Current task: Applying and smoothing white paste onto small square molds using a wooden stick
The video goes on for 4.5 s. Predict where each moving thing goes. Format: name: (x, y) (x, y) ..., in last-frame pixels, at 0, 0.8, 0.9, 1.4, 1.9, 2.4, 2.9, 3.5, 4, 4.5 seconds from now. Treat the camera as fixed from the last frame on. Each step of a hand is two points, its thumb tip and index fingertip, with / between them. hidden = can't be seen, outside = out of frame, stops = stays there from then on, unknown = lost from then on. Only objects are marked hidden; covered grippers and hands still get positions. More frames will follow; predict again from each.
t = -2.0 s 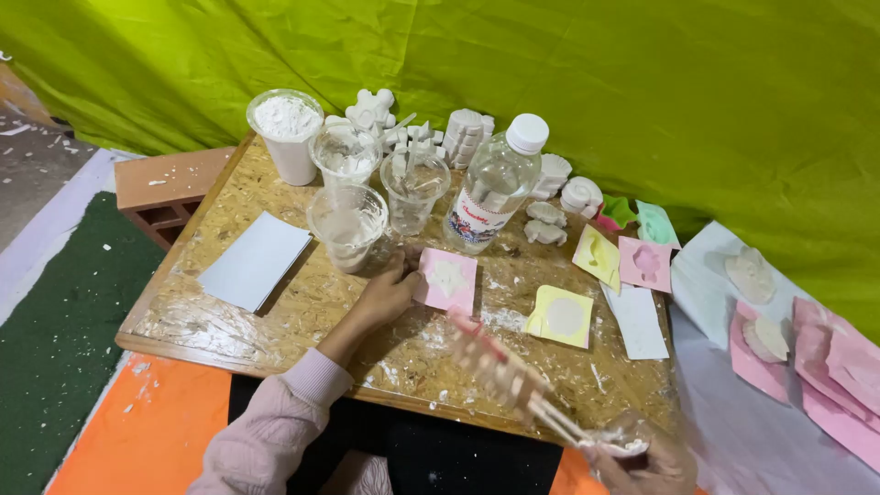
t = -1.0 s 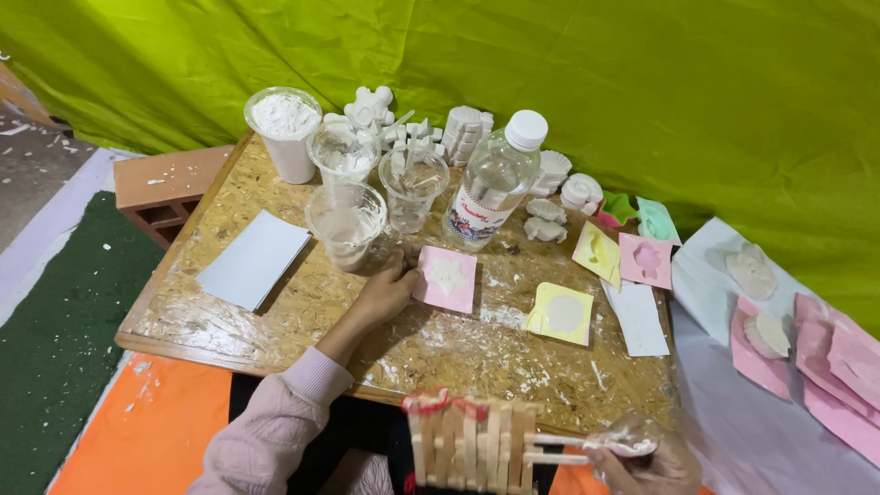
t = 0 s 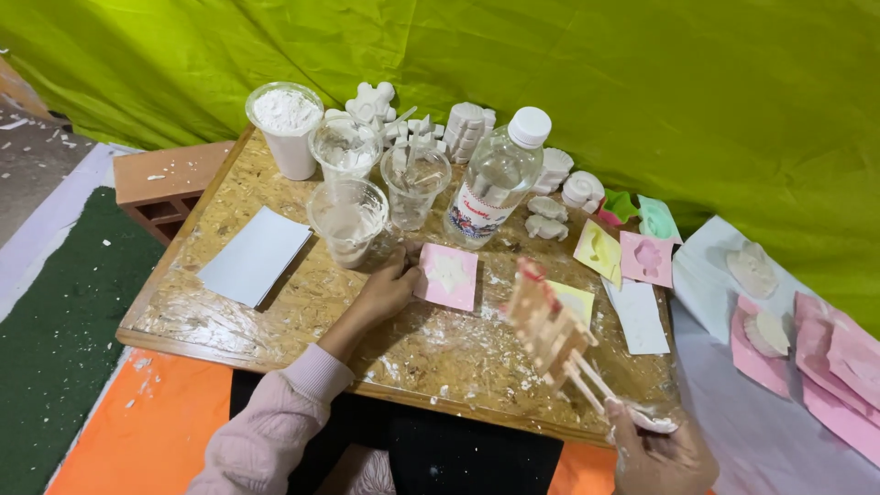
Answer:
wooden popsicle-stick fan with red string: (550, 330) (470, 447) (528, 341) (461, 442) (504, 384) (495, 440) (507, 384) (497, 416) (497, 391) (527, 335)
right hand: (614, 399)/(624, 411) (592, 451)/(607, 440) (611, 402)/(620, 414) (577, 433)/(588, 434) (605, 379)/(608, 362) (616, 413)/(592, 408) (619, 403)/(625, 405) (607, 397)/(616, 398) (605, 400)/(615, 398) (605, 393)/(617, 393)

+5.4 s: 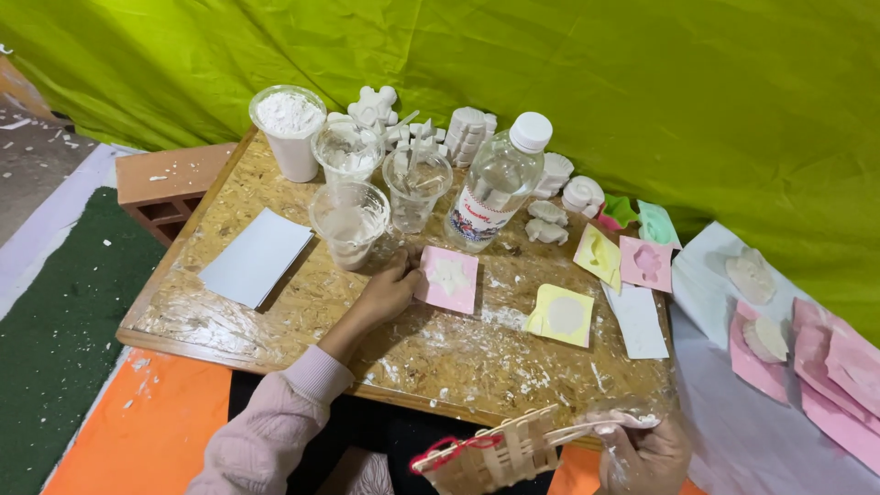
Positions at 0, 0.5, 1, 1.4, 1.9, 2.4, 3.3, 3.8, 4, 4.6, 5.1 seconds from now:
wooden popsicle-stick fan with red string: (495, 454) (545, 330) (526, 354) (562, 328) (514, 383) (537, 363) (562, 329) (576, 325) (524, 385) (565, 327) (526, 383)
left hand: (417, 269)/(425, 256) (418, 270)/(427, 252) (418, 270)/(427, 258) (422, 272)/(424, 272) (425, 275)/(421, 256) (424, 273)/(425, 283) (430, 293)/(431, 291) (428, 290)/(425, 271) (428, 289)/(430, 276) (425, 284)/(433, 267) (422, 287)/(423, 288)
right hand: (605, 423)/(615, 416) (607, 392)/(619, 398) (616, 394)/(626, 404) (625, 394)/(635, 403) (627, 404)/(636, 408) (642, 397)/(664, 412) (632, 393)/(647, 405) (656, 397)/(671, 407) (636, 403)/(655, 415) (643, 389)/(655, 402) (638, 395)/(656, 412)

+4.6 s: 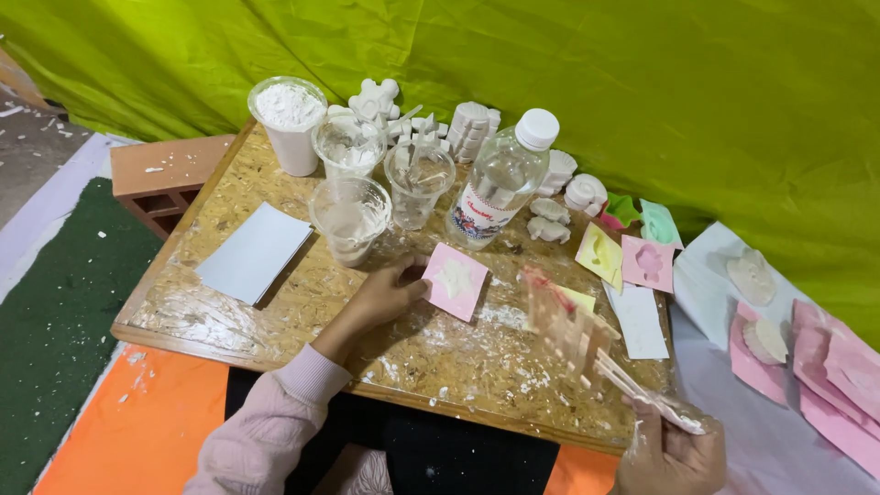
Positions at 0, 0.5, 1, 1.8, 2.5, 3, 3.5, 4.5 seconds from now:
wooden popsicle-stick fan with red string: (568, 330) (528, 386) (535, 374) (513, 399) (541, 353) (482, 450) (481, 447) (541, 363)
left hand: (427, 285)/(435, 268) (423, 287)/(424, 289) (425, 288)/(425, 293) (427, 291)/(428, 289) (424, 275)/(425, 277) (424, 262)/(411, 272) (420, 261)/(410, 272) (419, 263)/(413, 261)
right hand: (647, 394)/(658, 407) (642, 400)/(659, 417) (643, 404)/(655, 414) (627, 422)/(645, 420) (621, 424)/(631, 422) (612, 429)/(628, 428) (600, 463)/(610, 447) (639, 404)/(638, 399)

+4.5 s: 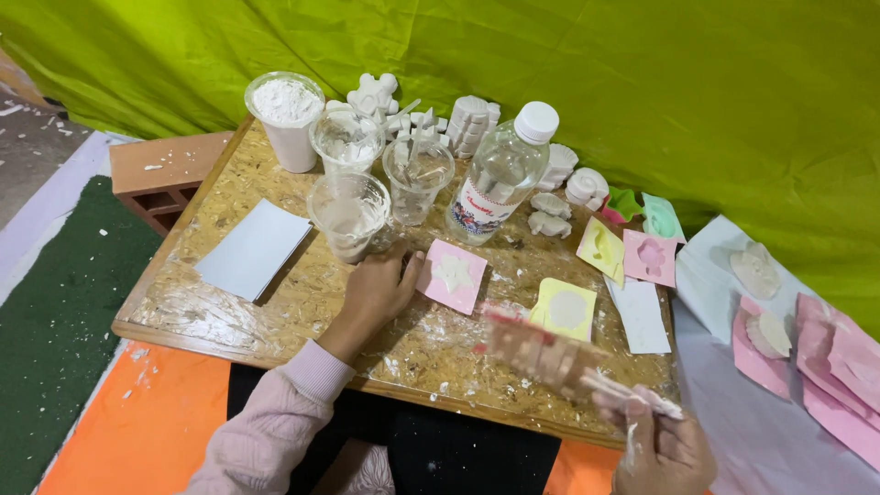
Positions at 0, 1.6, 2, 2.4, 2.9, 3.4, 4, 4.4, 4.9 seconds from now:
wooden popsicle-stick fan with red string: (542, 355) (549, 343) (549, 341) (484, 431) (561, 338) (515, 380) (490, 416) (561, 338) (486, 442)
right hand: (640, 396)/(639, 390) (611, 419)/(616, 425) (612, 411)/(612, 418) (602, 426)/(604, 427) (613, 407)/(617, 419) (616, 410)/(626, 420) (605, 416)/(614, 422) (618, 396)/(622, 415) (602, 422)/(613, 422)

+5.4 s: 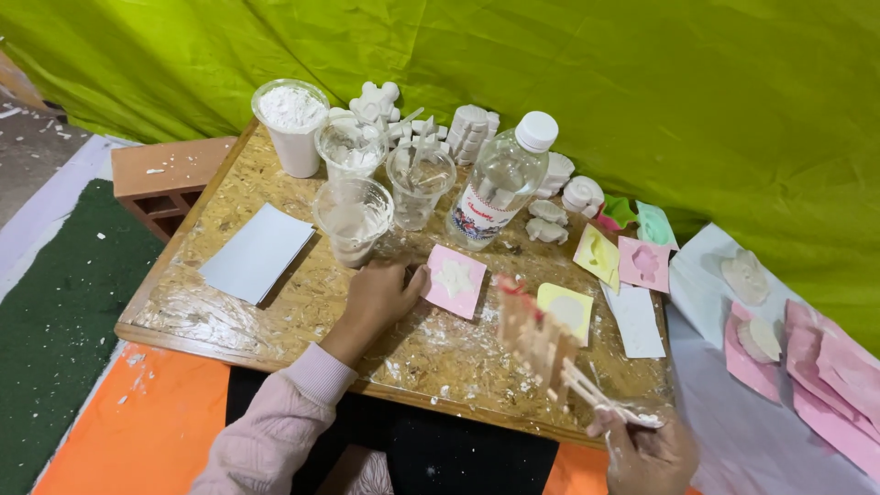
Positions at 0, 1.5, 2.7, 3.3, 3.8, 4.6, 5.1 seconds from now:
wooden popsicle-stick fan with red string: (536, 344) (548, 337) (548, 339) (535, 335) (494, 425) (530, 379) (516, 388)
left hand: (424, 268)/(419, 269) (426, 273)/(410, 286) (426, 274)/(413, 285) (426, 274)/(410, 286) (426, 272)/(408, 284) (427, 274)/(419, 279) (430, 272)/(431, 282)
right hand: (607, 406)/(615, 414) (615, 398)/(624, 414) (613, 397)/(623, 412) (609, 394)/(616, 405) (601, 405)/(611, 409) (626, 391)/(633, 404) (594, 396)/(600, 390)

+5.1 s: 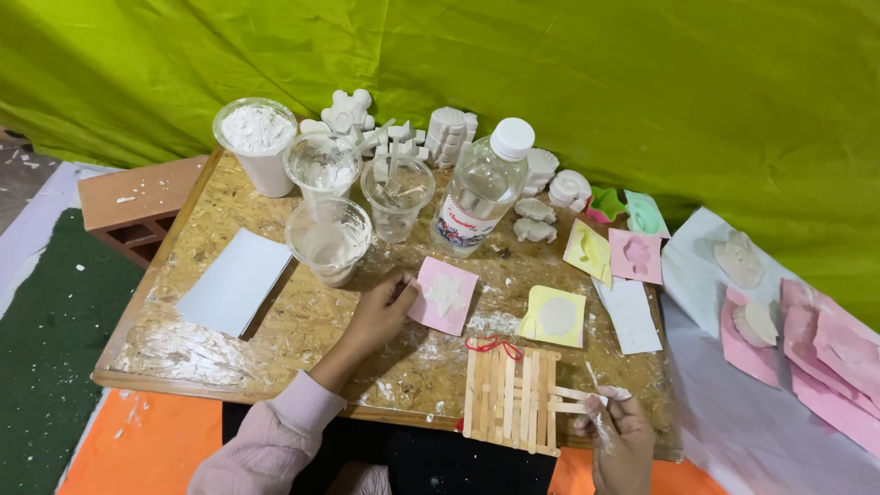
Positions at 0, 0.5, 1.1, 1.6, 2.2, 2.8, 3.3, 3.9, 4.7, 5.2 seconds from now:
wooden popsicle-stick fan with red string: (513, 396) (502, 392) (487, 394) stops
left hand: (416, 287)/(419, 296) (415, 283)/(418, 296) (420, 292)/(423, 302) (420, 291)/(424, 301) (420, 290)/(423, 299) (418, 291)/(423, 298) (426, 296)/(428, 299) (425, 295)/(423, 303) (421, 286)/(433, 291) (419, 288)/(435, 280)
right hand: (591, 399)/(597, 393) (569, 390)/(576, 381) (499, 313)/(505, 298) (489, 308)/(483, 301) (490, 307)/(483, 306) (493, 304)/(491, 316) (495, 299)/(487, 300) (488, 304)/(492, 304) (482, 307)/(484, 289) (482, 306)/(476, 296)

